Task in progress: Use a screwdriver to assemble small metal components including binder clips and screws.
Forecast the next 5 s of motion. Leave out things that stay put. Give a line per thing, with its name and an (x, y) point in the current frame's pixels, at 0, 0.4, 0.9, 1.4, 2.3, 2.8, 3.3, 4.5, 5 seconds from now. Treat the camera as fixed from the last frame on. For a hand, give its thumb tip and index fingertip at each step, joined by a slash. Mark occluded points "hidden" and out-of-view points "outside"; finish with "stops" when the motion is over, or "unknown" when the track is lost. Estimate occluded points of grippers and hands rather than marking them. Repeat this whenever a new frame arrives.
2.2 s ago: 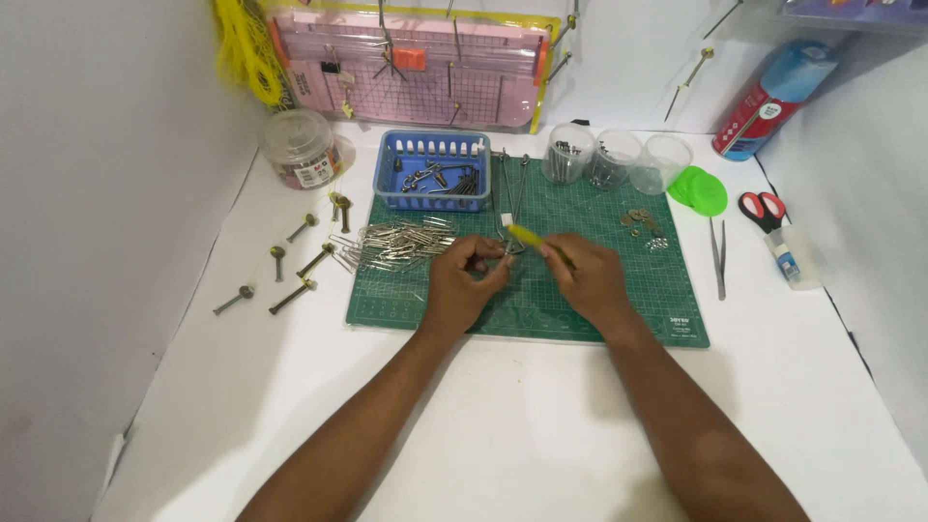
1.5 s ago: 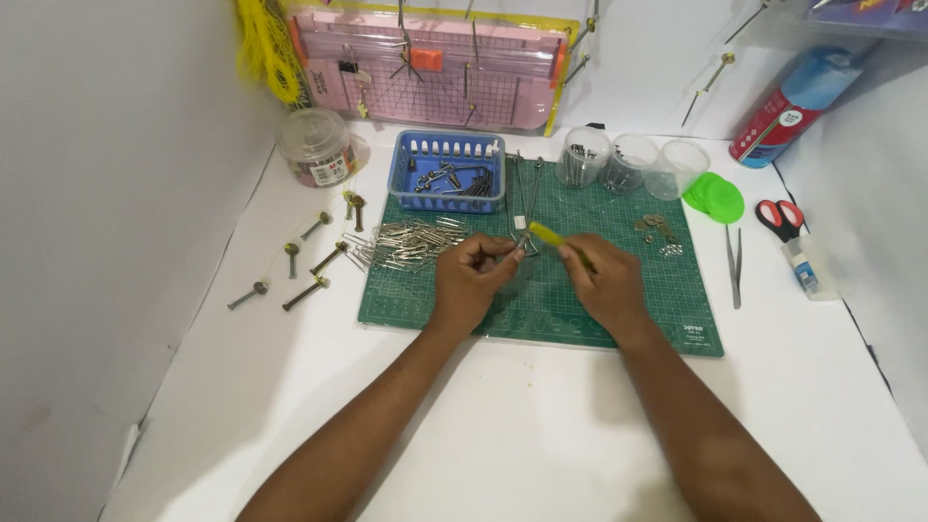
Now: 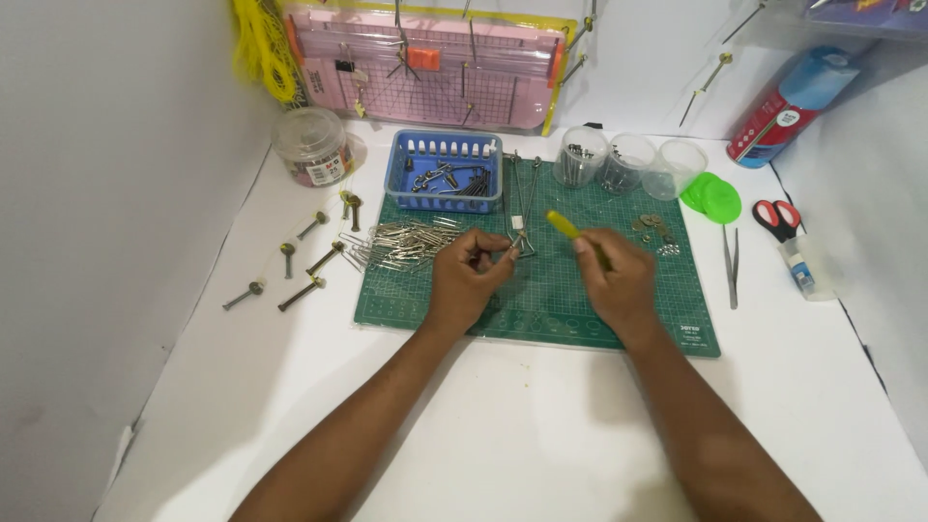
yellow toothbrush: (577, 236) (546, 255) (567, 237) (574, 243) (568, 248) (556, 255) (554, 256) (538, 256) (548, 247)
right hand: (582, 237)/(581, 230) (555, 254)/(555, 248) (562, 249)/(563, 241) (578, 244)/(577, 241) (567, 252)/(568, 245) (554, 260)/(554, 253) (586, 246)/(543, 243) (545, 257)/(542, 260) (548, 256)/(546, 256)

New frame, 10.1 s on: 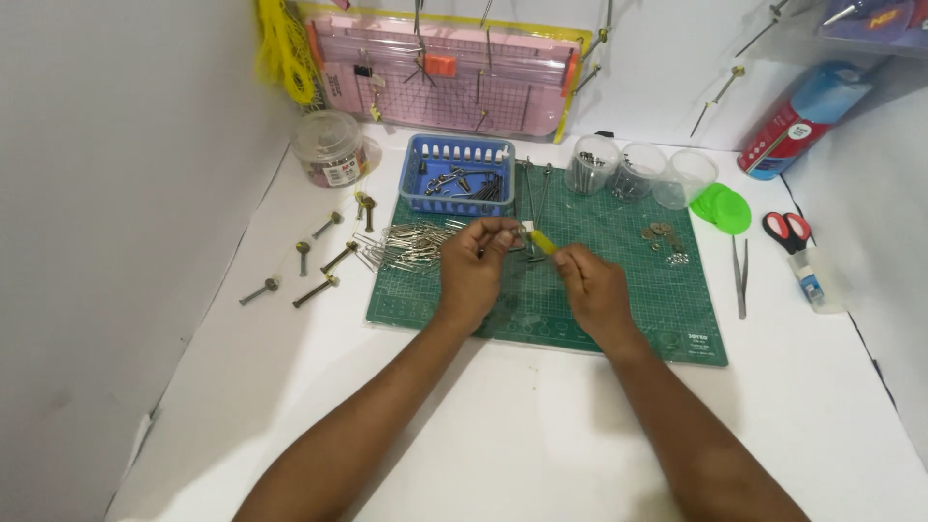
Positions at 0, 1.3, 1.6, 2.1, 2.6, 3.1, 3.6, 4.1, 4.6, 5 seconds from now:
yellow toothbrush: (552, 251) (563, 245) (564, 244) (591, 253) (566, 246) (560, 243) (542, 254) (560, 252) (551, 251) (567, 244)
small metal bolt: (512, 233) (503, 225) (509, 227) (507, 228) (509, 235) (514, 237) (508, 242) (514, 242) (508, 236) (492, 223)
left hand: (509, 233)/(517, 226) (502, 223)/(510, 217) (507, 225)/(516, 217) (506, 230)/(514, 220) (509, 233)/(518, 227) (513, 237)/(523, 232) (513, 242)/(524, 239) (514, 240)/(523, 236) (504, 233)/(514, 228) (492, 220)/(503, 215)
right hand: (558, 256)/(556, 265) (563, 249)/(563, 259) (565, 248)/(564, 256) (604, 227)/(585, 258) (564, 249)/(563, 255) (560, 253)/(565, 260) (544, 261)/(553, 266) (559, 255)/(565, 260) (551, 259)/(557, 266) (565, 252)/(567, 265)

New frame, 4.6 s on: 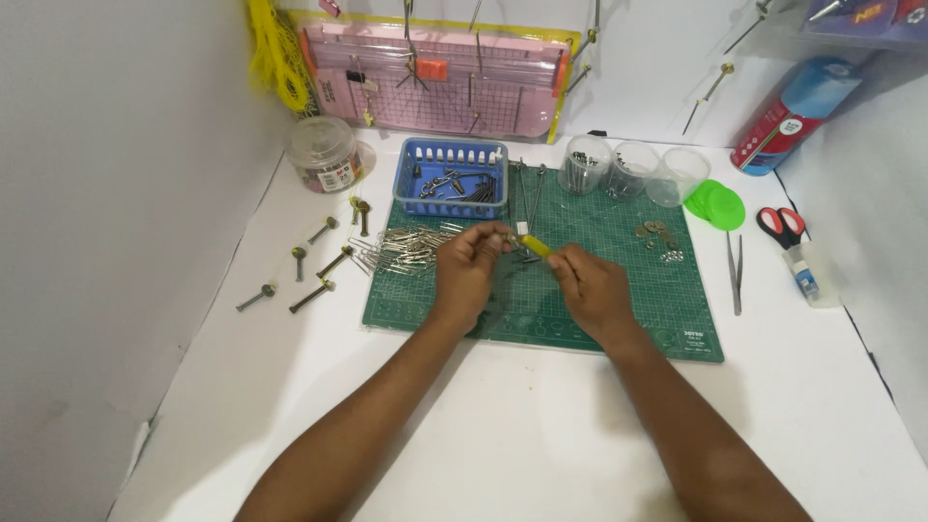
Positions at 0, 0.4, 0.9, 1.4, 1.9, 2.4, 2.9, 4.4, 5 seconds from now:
yellow toothbrush: (548, 252) (564, 245) (545, 247) (566, 238) (552, 242) (615, 238) (556, 250) (563, 247) (569, 243)
small metal bolt: (505, 238) (488, 225) (512, 250) (503, 230) (513, 233) (519, 238) (517, 244) (501, 241) (504, 242)
left hand: (501, 235)/(511, 230) (488, 222)/(499, 217) (516, 247)/(526, 239) (499, 229)/(510, 226) (510, 231)/(522, 224) (526, 246)/(522, 229) (521, 252)/(520, 236) (509, 242)/(508, 234) (504, 245)/(508, 236)
right hand: (548, 260)/(554, 267) (562, 253)/(564, 265) (556, 248)/(555, 260) (564, 245)/(564, 249) (560, 248)/(565, 256) (638, 211)/(615, 244) (565, 252)/(563, 279) (565, 249)/(566, 257) (566, 248)/(570, 253)

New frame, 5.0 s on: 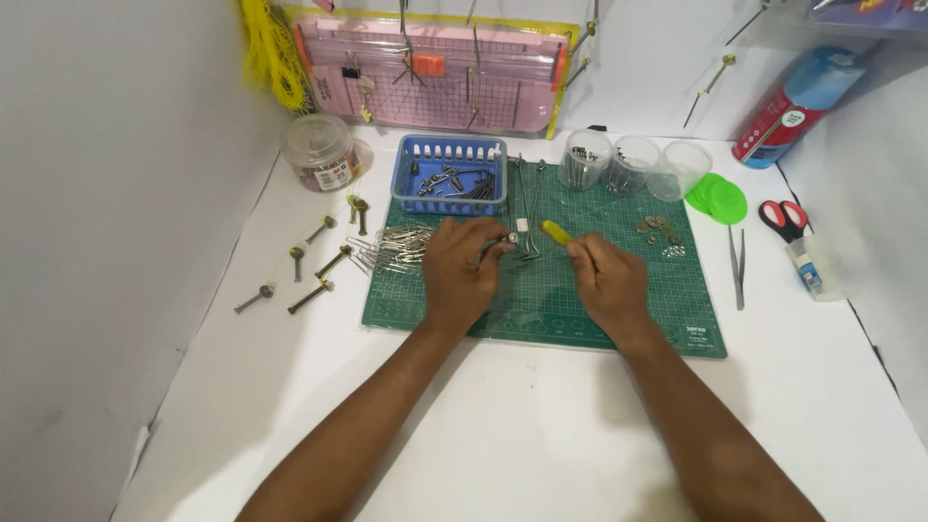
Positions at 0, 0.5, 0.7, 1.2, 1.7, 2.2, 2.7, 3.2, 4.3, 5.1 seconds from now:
yellow toothbrush: (567, 241) (539, 255) (574, 242) (556, 250) (531, 263) (557, 251) (531, 259) (554, 238) (551, 241) (566, 239)
small metal bolt: (502, 241) (506, 257) (493, 244) (508, 258) (500, 265) (500, 258) (502, 263) (504, 255) (511, 235) (515, 243)
left hand: (502, 244)/(505, 234) (509, 258)/(513, 244) (499, 248)/(502, 236) (505, 263)/(513, 251) (503, 264)/(507, 248) (495, 262)/(505, 249) (506, 264)/(510, 255) (506, 257)/(509, 247) (514, 240)/(515, 227) (520, 246)/(520, 234)
right hand: (565, 246)/(568, 251) (539, 261)/(550, 265) (573, 246)/(577, 254) (560, 252)/(565, 256) (536, 268)/(544, 272) (562, 253)/(566, 257) (537, 266)/(547, 267) (549, 249)/(562, 257) (551, 252)/(560, 256) (563, 247)/(571, 253)

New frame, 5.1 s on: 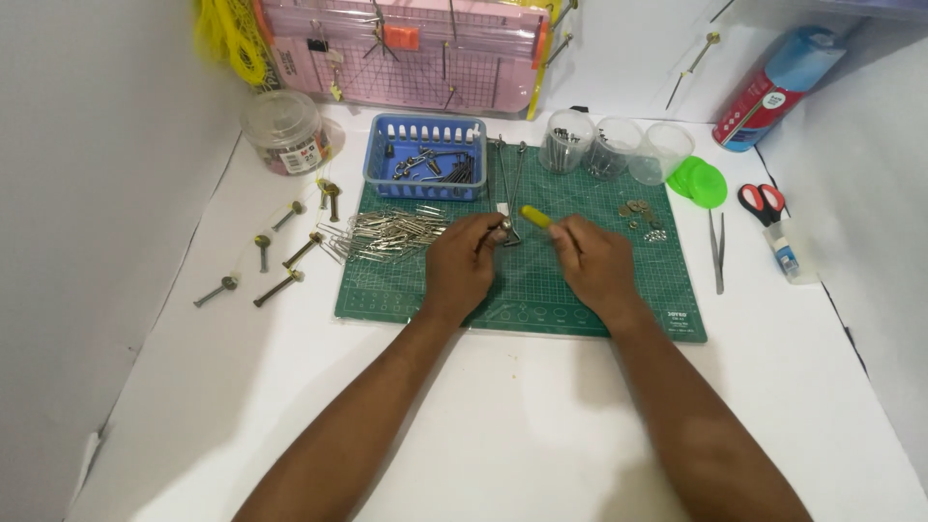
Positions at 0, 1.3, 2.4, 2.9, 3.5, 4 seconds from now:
yellow toothbrush: (548, 223) (531, 232) (528, 230) (531, 234) (545, 223) (525, 227)
small metal bolt: (496, 228) (486, 228) (488, 234) (480, 216) (483, 218) (486, 225)
left hand: (501, 231)/(501, 218) (494, 227)/(498, 217) (497, 233)/(500, 223) (481, 218)/(484, 205) (472, 228)/(487, 205) (493, 226)/(498, 213)

